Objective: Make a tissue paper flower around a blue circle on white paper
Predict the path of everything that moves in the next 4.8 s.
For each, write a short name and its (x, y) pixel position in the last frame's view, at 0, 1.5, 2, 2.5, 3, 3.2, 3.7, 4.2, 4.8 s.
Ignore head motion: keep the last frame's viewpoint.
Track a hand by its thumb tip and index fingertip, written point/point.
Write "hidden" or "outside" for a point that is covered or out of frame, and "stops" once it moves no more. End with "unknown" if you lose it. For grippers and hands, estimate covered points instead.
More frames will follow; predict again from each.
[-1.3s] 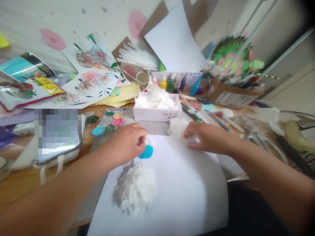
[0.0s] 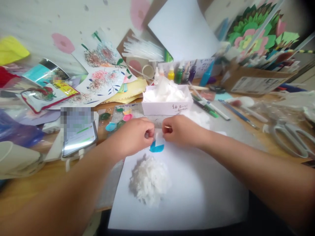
thin wooden stick: (167, 127) (167, 126) (222, 120) (213, 118) (207, 117) (205, 116) (190, 122) (172, 129) (178, 128)
left hand: (150, 139)/(149, 141) (161, 145)/(153, 137) (163, 142)/(156, 135) (154, 135)/(152, 139) (153, 136)/(151, 139) (153, 135)/(151, 139) (152, 135)/(150, 139) (154, 135)/(152, 138) (154, 136)/(154, 137)
right hand: (170, 135)/(169, 137) (159, 130)/(159, 137) (216, 105)/(215, 117) (197, 121)/(194, 117) (199, 122)/(198, 119) (203, 121)/(203, 122) (202, 124)/(203, 124) (170, 140)/(170, 137) (175, 109)/(174, 129)

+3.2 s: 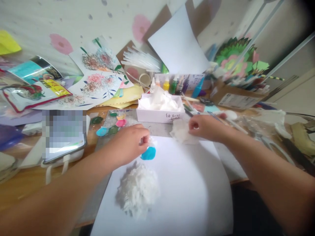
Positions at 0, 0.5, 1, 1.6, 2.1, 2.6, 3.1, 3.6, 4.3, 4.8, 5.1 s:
thin wooden stick: (195, 127) (181, 131) (164, 138) (170, 138) (163, 136) (171, 129) (204, 127) (195, 131) (172, 140) (167, 142) (162, 142)
small white tissue square: hidden hidden hidden hidden hidden hidden hidden (179, 143) (152, 150) (152, 148) (150, 145)
left hand: (145, 143)/(143, 147) (145, 142)/(142, 146) (146, 143)/(144, 146) (147, 143)/(146, 145) (146, 142)/(141, 145) (156, 153)/(150, 143) (150, 142)/(147, 144) (150, 142)/(147, 144) (148, 143)/(147, 144) stops
right hand: (193, 131)/(194, 132) (192, 134)/(193, 134) (162, 148)/(162, 145) (167, 120)/(165, 138) (149, 138)/(155, 147) (162, 123)/(165, 136) (199, 132)/(199, 133) (184, 146)/(187, 145) (161, 130)/(160, 139) (158, 144)/(160, 151) (154, 146)/(153, 151)

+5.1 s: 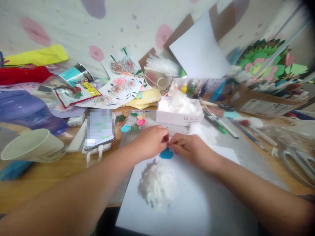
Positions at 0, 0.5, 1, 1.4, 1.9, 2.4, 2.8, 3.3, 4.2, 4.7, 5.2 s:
thin wooden stick: (181, 143) (278, 105) (211, 134) (215, 131) (182, 141) (194, 142) (186, 146) (182, 139) hidden hidden (199, 145)
small white tissue square: hidden hidden hidden (197, 137) (171, 150) (171, 150) (172, 147) (170, 145) hidden hidden hidden
small white tissue square: hidden hidden hidden hidden hidden hidden hidden hidden hidden (194, 146) (177, 154)
left hand: (164, 143)/(164, 144) (172, 143)/(167, 142) (174, 152)/(174, 144) (170, 142)/(168, 142) (168, 143)/(167, 143) (168, 143)/(167, 142) (167, 143)/(166, 142) (170, 154)/(170, 144) (172, 144)/(170, 142) stops
right hand: (173, 146)/(172, 151) (239, 107)/(235, 117) (205, 138)/(209, 141) (201, 141)/(206, 143) (178, 148)/(180, 150) (189, 129)/(183, 143) (178, 142)/(179, 153) (174, 138)/(177, 151) (212, 137)/(209, 130) (198, 147)/(200, 146) (197, 131)/(190, 142)

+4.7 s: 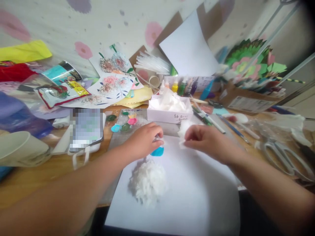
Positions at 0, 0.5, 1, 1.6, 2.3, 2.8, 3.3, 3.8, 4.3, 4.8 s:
thin wooden stick: hidden (186, 142) (177, 149) (177, 143) hidden hidden (185, 155) (180, 152) (181, 147) (177, 141)
small white tissue square: (183, 144) (167, 151) (165, 149) (164, 143) hidden hidden hidden hidden hidden hidden
small white tissue square: hidden hidden hidden hidden hidden (182, 145) (164, 147) (161, 146) (162, 146) hidden
left hand: (161, 142)/(160, 140) (161, 143)/(160, 140) (161, 143)/(160, 141) (160, 142)/(159, 140) (163, 146)/(163, 137) (161, 148)/(165, 139) (155, 149)/(164, 141) (156, 148)/(164, 140) (157, 154)/(166, 142) (162, 150)/(164, 140)
right hand: (186, 144)/(188, 143) (183, 129)/(178, 139) (171, 146)/(170, 153) (174, 138)/(174, 147) (200, 146)/(200, 144) (187, 142)/(187, 147) (180, 142)/(172, 150) (169, 153)/(165, 155) (173, 143)/(172, 152) (176, 146)/(178, 149)

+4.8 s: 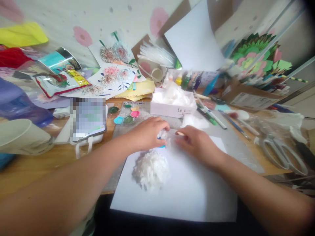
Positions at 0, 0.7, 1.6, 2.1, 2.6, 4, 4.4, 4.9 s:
thin wooden stick: (180, 134) (185, 135) (179, 140) (202, 131) hidden hidden (181, 143) (177, 141)
left hand: (165, 142)/(167, 133) (164, 138)/(166, 133) (163, 139)/(166, 133) (162, 145)/(168, 133) (166, 138)/(166, 130) (158, 137)/(162, 137) (154, 138)/(164, 136) (152, 138)/(162, 135)
right hand: (179, 138)/(181, 141) (176, 134)/(176, 138) (171, 140)/(167, 145) (198, 123)/(194, 133) (205, 130)/(204, 129) (173, 134)/(171, 137) (173, 140)/(174, 153) (167, 141)/(165, 147)

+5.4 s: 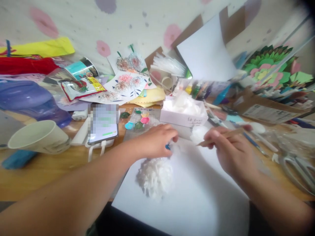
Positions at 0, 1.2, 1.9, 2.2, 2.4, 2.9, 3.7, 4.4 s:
thin wooden stick: (221, 137) (184, 146) (191, 156) (186, 156) (187, 156) (205, 150) (222, 140) (179, 146)
small white tissue square: hidden (171, 155) (174, 146) (171, 145) (171, 144) hidden hidden hidden
left hand: (168, 152)/(174, 144) (174, 151)/(173, 143) (166, 153)/(179, 140) (164, 145)/(176, 139) (163, 143)/(173, 139) (165, 149)/(174, 139) (171, 134)/(172, 130) (167, 140)/(167, 142)
right hand: (208, 132)/(204, 144) (177, 153)/(179, 158) (180, 153)/(178, 158) (177, 153)/(175, 158) (176, 153)/(175, 157) (198, 145)/(195, 154) (215, 143)/(215, 142) (170, 149)/(174, 154)

